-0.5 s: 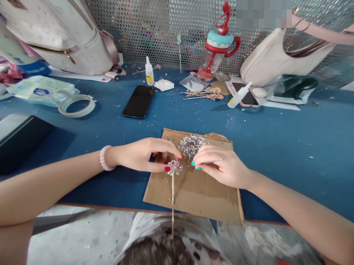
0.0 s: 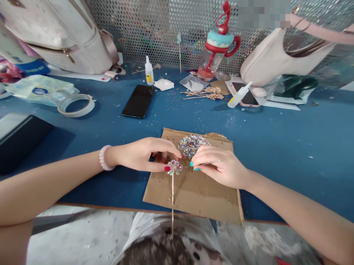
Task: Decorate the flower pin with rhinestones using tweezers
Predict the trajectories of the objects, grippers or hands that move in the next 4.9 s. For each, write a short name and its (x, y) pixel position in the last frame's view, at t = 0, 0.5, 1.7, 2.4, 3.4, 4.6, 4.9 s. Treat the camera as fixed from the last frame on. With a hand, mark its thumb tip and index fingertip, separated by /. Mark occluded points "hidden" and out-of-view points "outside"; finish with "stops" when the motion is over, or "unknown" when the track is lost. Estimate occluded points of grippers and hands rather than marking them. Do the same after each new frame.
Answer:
metal tweezers: (202, 164) (201, 164) (201, 161) (201, 162) (220, 144) (219, 143) (218, 142)
right hand: (196, 165)/(194, 170) (195, 166)/(193, 170) (189, 162)/(187, 165) (189, 163)/(186, 166) (213, 149)/(209, 150) (211, 151)/(208, 152) (210, 145)/(205, 147)

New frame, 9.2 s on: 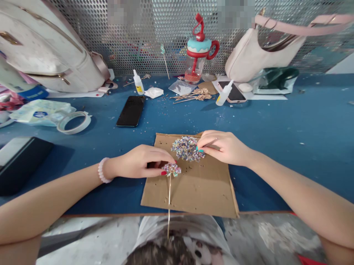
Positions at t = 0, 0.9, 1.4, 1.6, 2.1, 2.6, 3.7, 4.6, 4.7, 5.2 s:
rhinestone flower pin: (170, 180) (171, 181) (170, 181) (170, 181) (171, 180) (172, 180) (172, 179) (165, 161) (164, 161) (163, 153)
metal tweezers: (207, 145) (206, 145) (206, 145) (208, 143) (206, 150) (191, 155) (192, 157) (193, 148) (192, 155) (188, 171)
left hand: (164, 172)/(175, 166) (166, 172)/(176, 166) (166, 172)/(175, 167) (166, 173)/(175, 167) (167, 171)/(176, 164) (168, 172)/(176, 165) (167, 171)/(176, 164) (161, 148)/(167, 146) (161, 146)/(166, 145) (159, 138)/(163, 137)
right hand: (200, 147)/(200, 152) (200, 147)/(200, 151) (200, 147)/(199, 151) (201, 146)/(200, 149) (194, 156)/(193, 159) (182, 159)/(180, 162) (183, 161)/(180, 162) (188, 151)/(184, 150) (185, 159)/(182, 159) (183, 176)/(179, 179)

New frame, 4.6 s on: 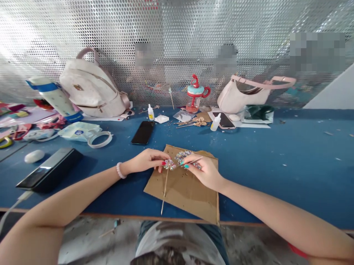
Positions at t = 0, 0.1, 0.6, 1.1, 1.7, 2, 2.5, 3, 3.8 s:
rhinestone flower pin: (168, 174) (167, 174) (166, 167) (167, 167) (167, 166) (168, 164) (168, 164) (174, 167) (170, 165)
metal tweezers: (190, 163) (189, 168) (185, 181) (187, 193) (188, 198) stops
left hand: (166, 162)/(170, 161) (165, 161)/(170, 161) (164, 154)/(167, 154) (166, 155)/(168, 154) (166, 152)/(168, 151) (165, 152)/(168, 148) (166, 151)/(169, 150) (169, 165)/(171, 162) (166, 176)/(164, 178)
right hand: (186, 164)/(183, 165) (184, 171)/(181, 171) (182, 185)/(179, 187) (181, 200)/(178, 204) (187, 203)/(182, 211) stops

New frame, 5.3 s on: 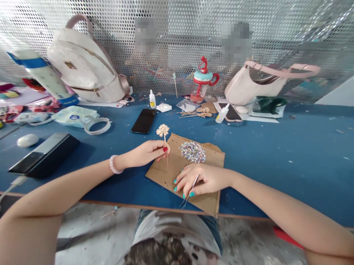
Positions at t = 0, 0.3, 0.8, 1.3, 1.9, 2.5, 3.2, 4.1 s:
rhinestone flower pin: (165, 140) (163, 115) (172, 78) (169, 78) (166, 79) (165, 78) (167, 80) (167, 80)
left hand: (168, 148)/(167, 155) (165, 122)/(166, 127) (177, 87)/(174, 86) unknown
right hand: (189, 195)/(185, 201) (188, 195)/(185, 200) (188, 198)/(186, 203) (187, 195)/(189, 201) (186, 194)/(197, 198) (189, 188)/(200, 195) (189, 187)/(196, 197) (188, 189)/(197, 198)

